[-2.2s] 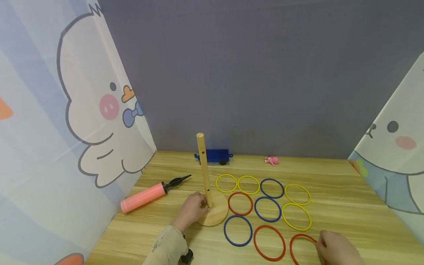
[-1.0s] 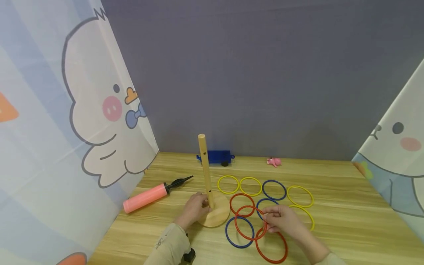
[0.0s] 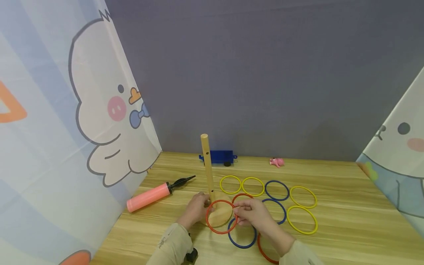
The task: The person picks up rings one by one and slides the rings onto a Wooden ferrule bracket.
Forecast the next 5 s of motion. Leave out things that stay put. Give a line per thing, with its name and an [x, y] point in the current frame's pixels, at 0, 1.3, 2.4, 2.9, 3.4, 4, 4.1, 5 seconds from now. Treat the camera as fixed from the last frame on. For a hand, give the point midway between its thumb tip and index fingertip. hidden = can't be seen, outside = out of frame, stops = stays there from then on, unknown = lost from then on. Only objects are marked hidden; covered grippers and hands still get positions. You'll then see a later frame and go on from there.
red plastic ring: [222, 216] [211, 160] [215, 164] [217, 181] [218, 193] [220, 199] [221, 199] [218, 204]
right hand: [233, 212] [227, 154] [229, 160] [229, 178] [230, 190] [232, 196] [232, 196] [228, 203]

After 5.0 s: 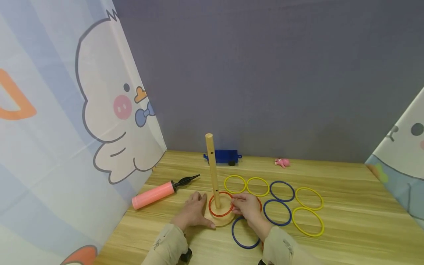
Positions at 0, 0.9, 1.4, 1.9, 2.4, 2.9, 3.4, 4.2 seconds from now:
red plastic ring: [278, 246] [278, 246] [278, 246] [278, 246] [278, 246] [279, 247] [280, 245] [271, 231]
right hand: [231, 203] [231, 208] [250, 213] [280, 234] [292, 248] [295, 250] [295, 250] [285, 236]

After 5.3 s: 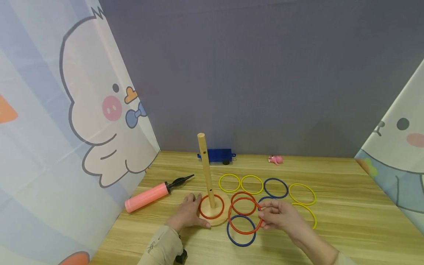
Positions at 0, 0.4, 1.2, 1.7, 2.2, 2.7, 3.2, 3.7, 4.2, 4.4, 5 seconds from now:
red plastic ring: [246, 216] [237, 208] [215, 180] [209, 152] [207, 147] [211, 167] [215, 187] [215, 202] [212, 204] [212, 205] [212, 207]
right hand: [259, 215] [251, 207] [231, 177] [226, 151] [222, 147] [224, 167] [227, 188] [225, 202] [222, 205] [222, 208] [233, 213]

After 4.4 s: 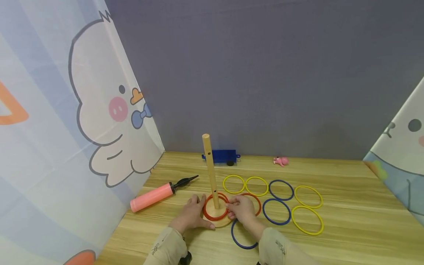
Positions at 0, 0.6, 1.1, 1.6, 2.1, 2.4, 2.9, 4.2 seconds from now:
blue plastic ring: [246, 233] [246, 233] [246, 233] [249, 240] [245, 235] [242, 230] [238, 221] [225, 183]
right hand: [226, 209] [238, 215] [257, 231] [262, 238] [257, 234] [253, 227] [249, 217] [239, 180]

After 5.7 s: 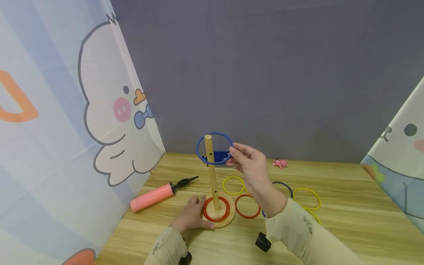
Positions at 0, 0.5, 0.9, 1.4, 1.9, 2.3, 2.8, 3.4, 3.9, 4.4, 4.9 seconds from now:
blue plastic ring: [215, 148] [219, 168] [221, 184] [220, 200] [217, 208] stops
red plastic ring: [248, 206] [248, 206] [248, 206] [248, 206] [248, 206] [248, 206] [248, 206] [248, 206] [250, 213] [249, 214] [240, 212]
right hand: [230, 148] [232, 168] [232, 185] [231, 200] [226, 208] [232, 206] [252, 202] [262, 210] [263, 213] [260, 214] [250, 210]

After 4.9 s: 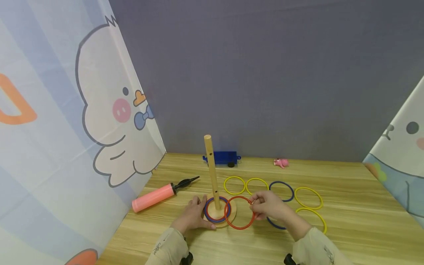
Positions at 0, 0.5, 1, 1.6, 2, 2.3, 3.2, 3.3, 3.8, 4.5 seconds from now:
red plastic ring: [240, 212] [231, 205] [220, 188] [211, 175] [210, 160] [212, 148] [217, 163] [218, 167] [219, 191] [218, 207]
right hand: [250, 210] [242, 202] [233, 187] [225, 173] [225, 158] [227, 149] [230, 166] [231, 170] [231, 195] [228, 209]

